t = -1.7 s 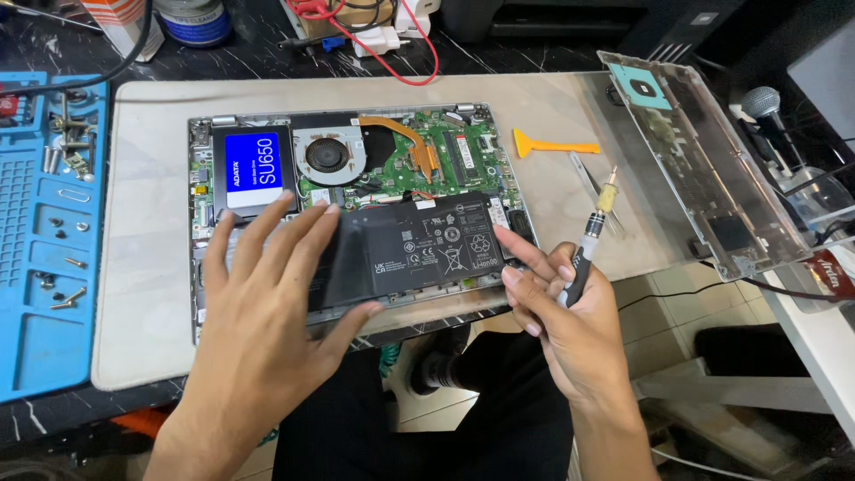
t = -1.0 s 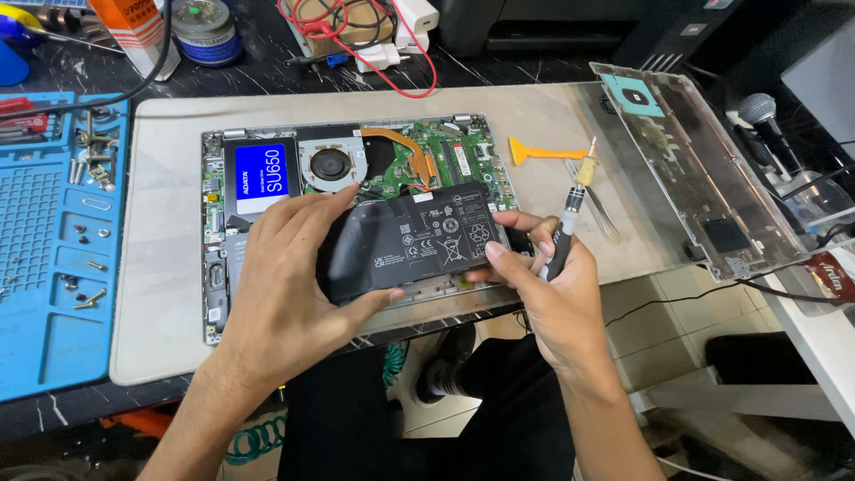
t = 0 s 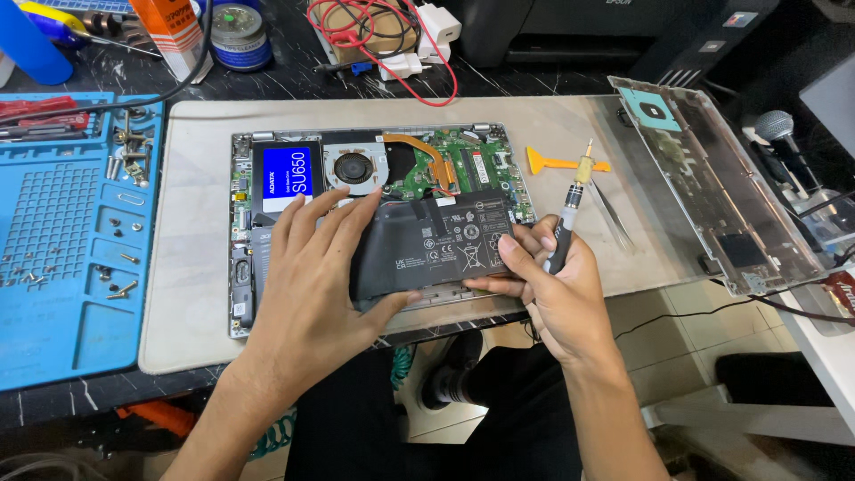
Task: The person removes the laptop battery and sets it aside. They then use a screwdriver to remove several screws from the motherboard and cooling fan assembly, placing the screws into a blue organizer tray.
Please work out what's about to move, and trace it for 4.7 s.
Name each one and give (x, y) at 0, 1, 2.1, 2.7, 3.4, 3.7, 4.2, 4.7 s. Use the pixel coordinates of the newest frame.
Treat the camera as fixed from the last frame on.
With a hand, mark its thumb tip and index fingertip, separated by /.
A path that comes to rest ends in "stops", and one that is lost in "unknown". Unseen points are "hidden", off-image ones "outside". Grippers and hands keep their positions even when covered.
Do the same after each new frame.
black laptop battery: (394, 247) (386, 251) (393, 271) (394, 271) (396, 270) (410, 256) (471, 237) (604, 209)
black and grey precision screwdriver: (569, 216) (565, 217) (563, 225) (559, 222) (567, 226) (604, 230) (713, 274) outside
left hand: (417, 297)/(379, 194) (283, 295)/(248, 218) (291, 297)/(269, 221) (279, 235)/(283, 238) (255, 230)/(258, 215) (250, 215)/(252, 186) (402, 242)/(388, 189) (595, 179)/(566, 139)
right hand: (502, 243)/(544, 253) (503, 244)/(544, 255) (504, 260)/(542, 272) (501, 257)/(539, 264) (508, 262)/(547, 269) (536, 258)/(578, 269) (628, 286)/(669, 304) (745, 313)/(778, 247)

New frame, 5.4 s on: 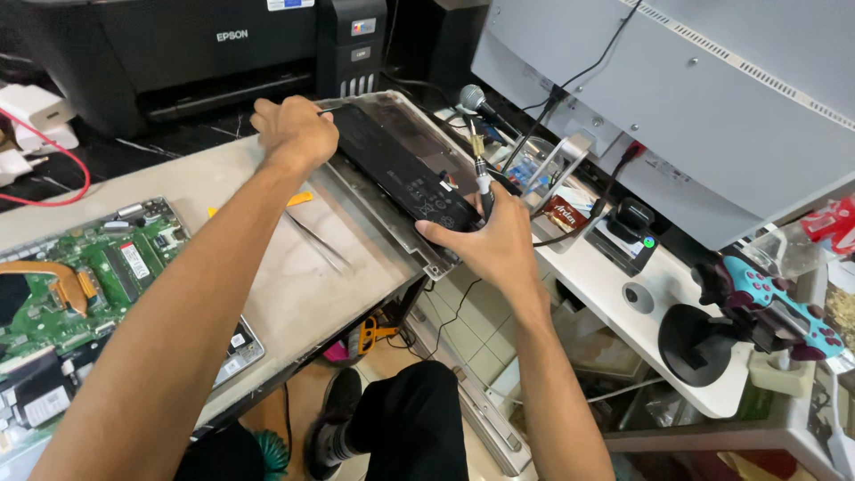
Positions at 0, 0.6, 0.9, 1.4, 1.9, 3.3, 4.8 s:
black laptop battery: (401, 171) (379, 175) (368, 190) stops
black and grey precision screwdriver: (482, 180) (453, 198) (334, 255) (207, 286) (216, 273) (242, 241) outside
left hand: (326, 118)/(317, 116) (305, 131)/(291, 113) (135, 234)/(144, 227) outside outside outside outside
right hand: (420, 232)/(476, 215) (407, 222)/(460, 243) (287, 295)/(302, 267) (182, 319)/(182, 278) (190, 312)/(221, 329) (235, 251)/(267, 269) outside/(31, 169)

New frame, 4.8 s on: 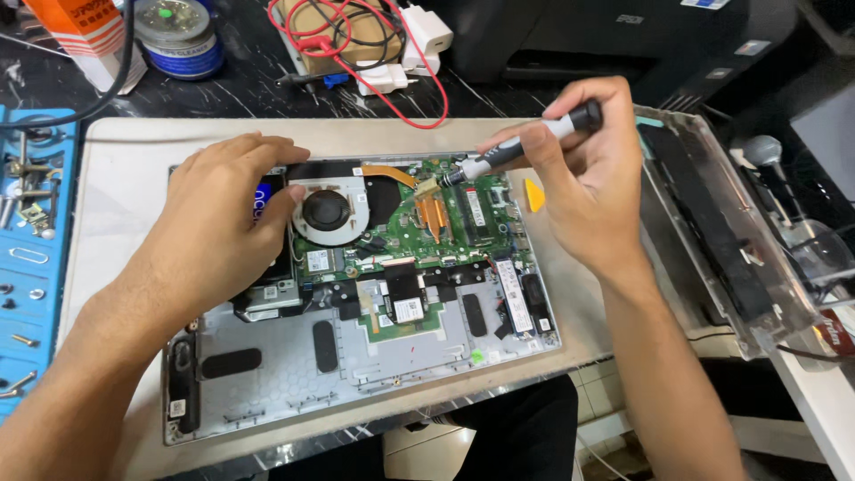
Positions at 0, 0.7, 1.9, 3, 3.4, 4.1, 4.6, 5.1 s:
black and grey precision screwdriver: (505, 152) (494, 155) (567, 164) (543, 203) (538, 202) (508, 183) (523, 178) (508, 182)
left hand: (298, 192)/(306, 157) (292, 191)/(293, 157) (309, 202)/(291, 159) (324, 199)/(293, 158) stops
right hand: (533, 120)/(555, 116) (520, 111)/(538, 112) (597, 123)/(627, 125) (547, 180)/(583, 182) (540, 179)/(580, 181) (512, 187)/(497, 170) (494, 165)/(509, 171) (559, 203)/(498, 160)

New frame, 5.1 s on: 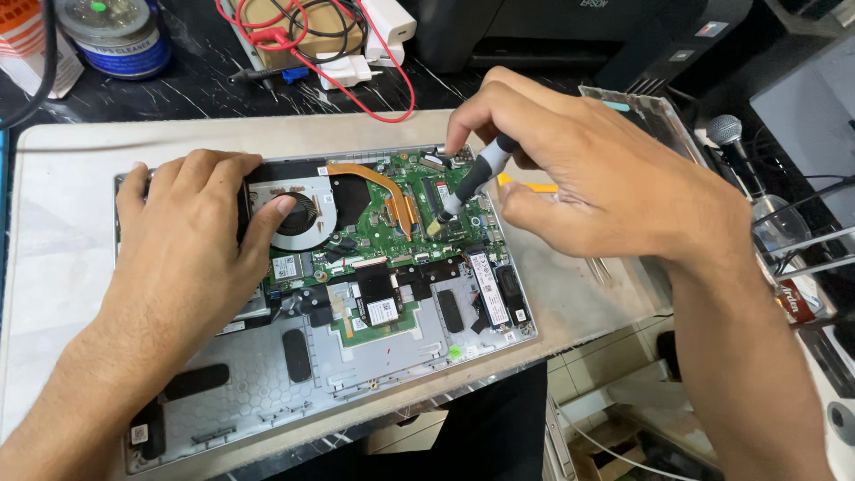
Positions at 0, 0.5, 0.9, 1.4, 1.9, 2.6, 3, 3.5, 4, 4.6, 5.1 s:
black and grey precision screwdriver: (474, 179) (477, 180) (481, 181) (476, 181) (476, 181) (483, 179) (527, 184) (480, 220) (485, 222) (536, 279) (543, 265)
left hand: (284, 203)/(252, 162) (287, 204)/(251, 163) (287, 205)/(254, 162) (287, 205)/(252, 162) (288, 205)/(254, 162) (284, 205)/(255, 163) (348, 221)/(341, 192) (363, 228)/(352, 230) (361, 227)/(353, 217) (376, 270)/(388, 263) (380, 253)/(386, 253)
right hand: (527, 198)/(463, 156) (528, 198)/(476, 160) (460, 172)/(483, 161) (479, 194)/(475, 156) (520, 219)/(470, 159) (465, 200)/(479, 152) (559, 170)/(580, 170) (521, 210)/(535, 210) (529, 212)/(540, 215) (610, 267)/(622, 277) (615, 254)/(624, 265)

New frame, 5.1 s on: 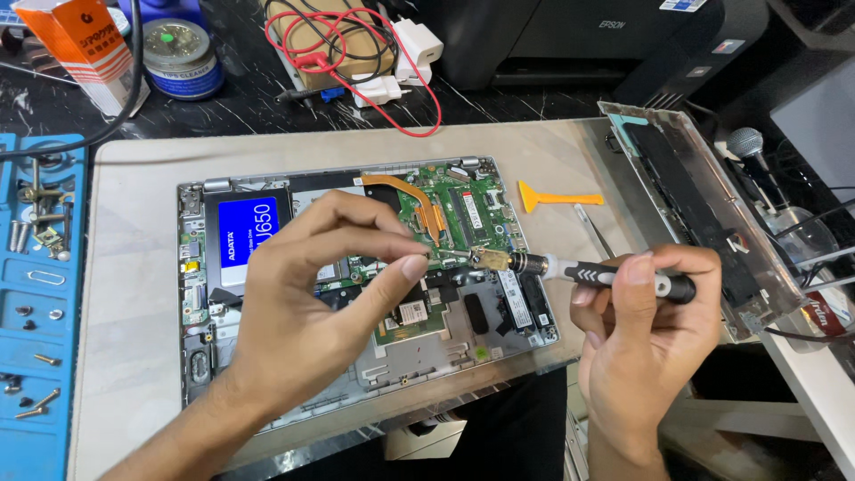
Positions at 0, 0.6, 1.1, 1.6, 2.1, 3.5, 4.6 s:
black and grey precision screwdriver: (568, 270) (521, 273) (517, 270) (529, 205) (498, 203) (441, 160) (442, 170)
left hand: (420, 256)/(425, 256) (428, 264)/(425, 271) (429, 251)/(417, 275) (392, 245)/(385, 222) (350, 222)/(359, 212) (350, 225)/(361, 219) (352, 224)/(359, 223)
right hand: (638, 260)/(646, 270) (547, 267)/(570, 271) (546, 264)/(567, 268) (544, 189)/(566, 189) (509, 187)/(534, 186) (480, 183)/(438, 127) (419, 152)/(442, 136)

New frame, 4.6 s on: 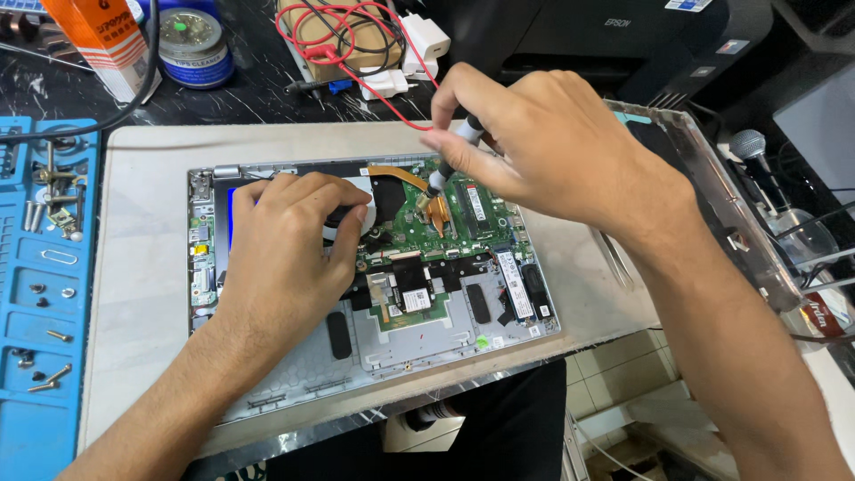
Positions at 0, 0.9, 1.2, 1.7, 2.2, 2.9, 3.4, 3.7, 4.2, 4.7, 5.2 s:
black and grey precision screwdriver: (452, 158) (476, 162) (534, 176) (509, 217) (489, 233) (478, 247) (492, 249) (498, 252) (504, 243) (526, 150) (525, 154)
left hand: (362, 212)/(367, 211) (360, 214)/(372, 212) (395, 222)/(393, 203) (402, 218)/(397, 217) (411, 221)/(403, 225) (392, 220)/(393, 223) (418, 239)/(415, 227) (418, 234)/(420, 240) (426, 249)/(428, 206) (349, 215)/(373, 181) (337, 208)/(365, 178)
right hand: (429, 139)/(453, 125) (466, 165)/(484, 142) (558, 159)/(585, 160) (547, 207)/(567, 207) (509, 237)/(538, 229) (490, 256)/(524, 245) (507, 257)/(546, 253) (515, 259)/(556, 256) (516, 251)/(544, 231) (535, 133)/(559, 131) (535, 136)/(562, 134)

